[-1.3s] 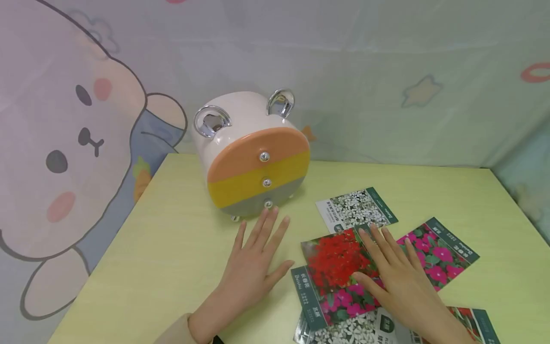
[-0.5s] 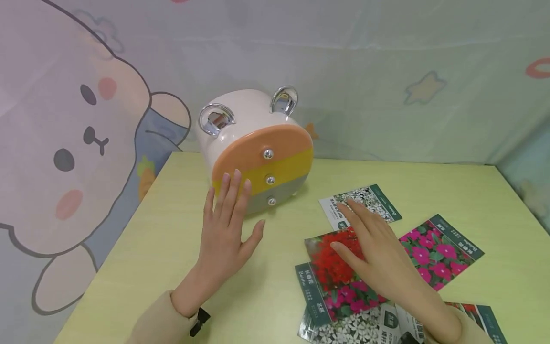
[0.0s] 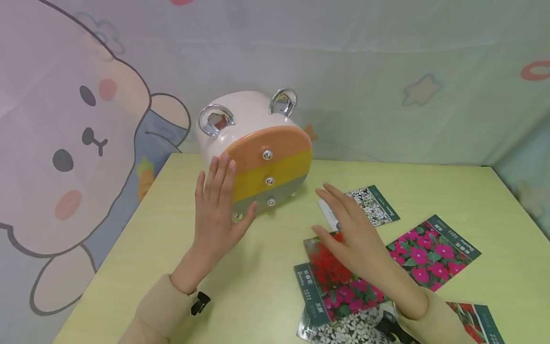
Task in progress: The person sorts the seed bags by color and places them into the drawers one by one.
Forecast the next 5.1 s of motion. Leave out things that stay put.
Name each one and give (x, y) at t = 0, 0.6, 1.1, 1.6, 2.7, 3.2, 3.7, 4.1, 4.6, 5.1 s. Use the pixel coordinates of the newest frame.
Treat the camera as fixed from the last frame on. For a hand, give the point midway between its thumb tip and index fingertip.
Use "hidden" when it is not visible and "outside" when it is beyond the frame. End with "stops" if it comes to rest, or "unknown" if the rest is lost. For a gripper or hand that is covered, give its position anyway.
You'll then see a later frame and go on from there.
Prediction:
orange drawer with silver knob: (262, 151) (262, 151) (262, 151) (262, 151) (260, 150) (261, 153) (264, 158) (266, 163) (268, 168) (270, 174)
left hand: (245, 181) (235, 172) (230, 167) stops
right hand: (312, 207) (296, 188) (286, 171) (273, 160) (263, 155) (266, 158) (272, 165) (275, 171) (278, 178) (281, 185)

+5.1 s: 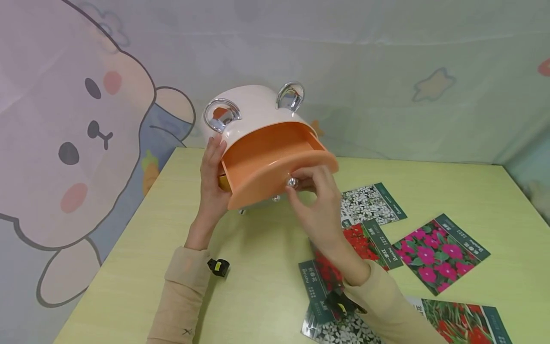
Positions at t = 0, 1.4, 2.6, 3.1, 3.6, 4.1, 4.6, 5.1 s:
left hand: (237, 161) (230, 171) (273, 259) (323, 262) (339, 267) (342, 266) (342, 264) (340, 260)
right hand: (287, 181) (304, 191) (349, 241) (360, 253) (365, 257) (359, 257) stops

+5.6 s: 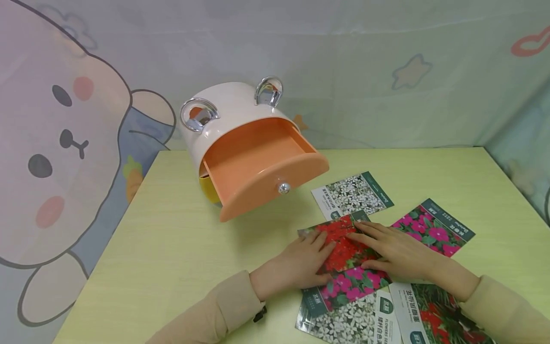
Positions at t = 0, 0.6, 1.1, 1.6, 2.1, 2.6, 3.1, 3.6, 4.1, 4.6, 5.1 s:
red flower seed packet: (339, 244) (339, 242) (339, 241) (340, 240) (342, 237) (345, 236) (348, 238) (345, 240) (342, 237) (337, 235) (325, 218)
left hand: (329, 254) (328, 254) (324, 256) (325, 258) (325, 244) (324, 237) (320, 236) (313, 237) (306, 236) (301, 237) (285, 227)
right hand: (346, 245) (349, 247) (349, 247) (354, 246) (354, 236) (364, 232) (372, 237) (378, 241) (388, 237) (398, 230) (383, 216)

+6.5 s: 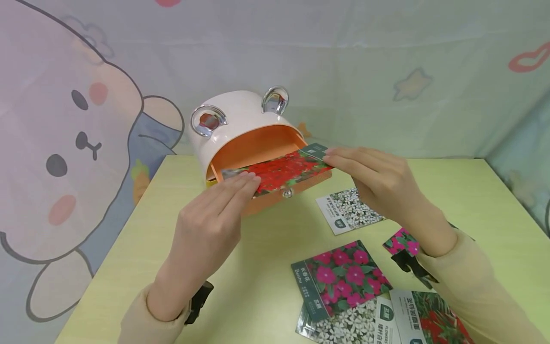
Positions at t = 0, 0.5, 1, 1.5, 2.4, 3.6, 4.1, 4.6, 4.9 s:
red flower seed packet: (278, 173) (270, 167) (268, 167) (264, 161) (260, 157) (260, 161) stops
left hand: (245, 185) (243, 180) (245, 181) (243, 178) (242, 175) (241, 177) (243, 181) (253, 190) (264, 199)
right hand: (334, 161) (320, 157) (310, 157) (303, 154) (301, 151) (308, 151) (309, 151) (316, 160) (323, 172)

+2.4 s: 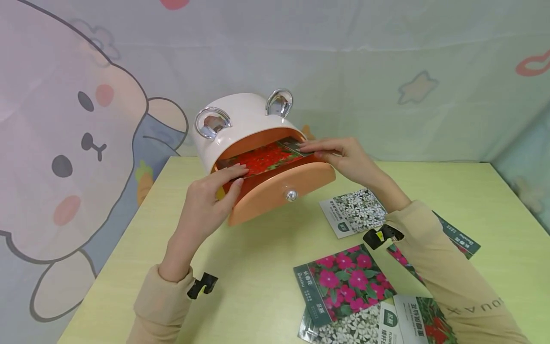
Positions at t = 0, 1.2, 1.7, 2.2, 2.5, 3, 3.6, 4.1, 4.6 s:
left hand: (246, 177) (244, 179) (247, 183) (257, 192) (268, 201) (292, 222) (325, 245) (353, 264) (385, 297)
right hand: (304, 154) (312, 153) (313, 154) (320, 163) (327, 175) (349, 208) (364, 247) (381, 272) (395, 298)

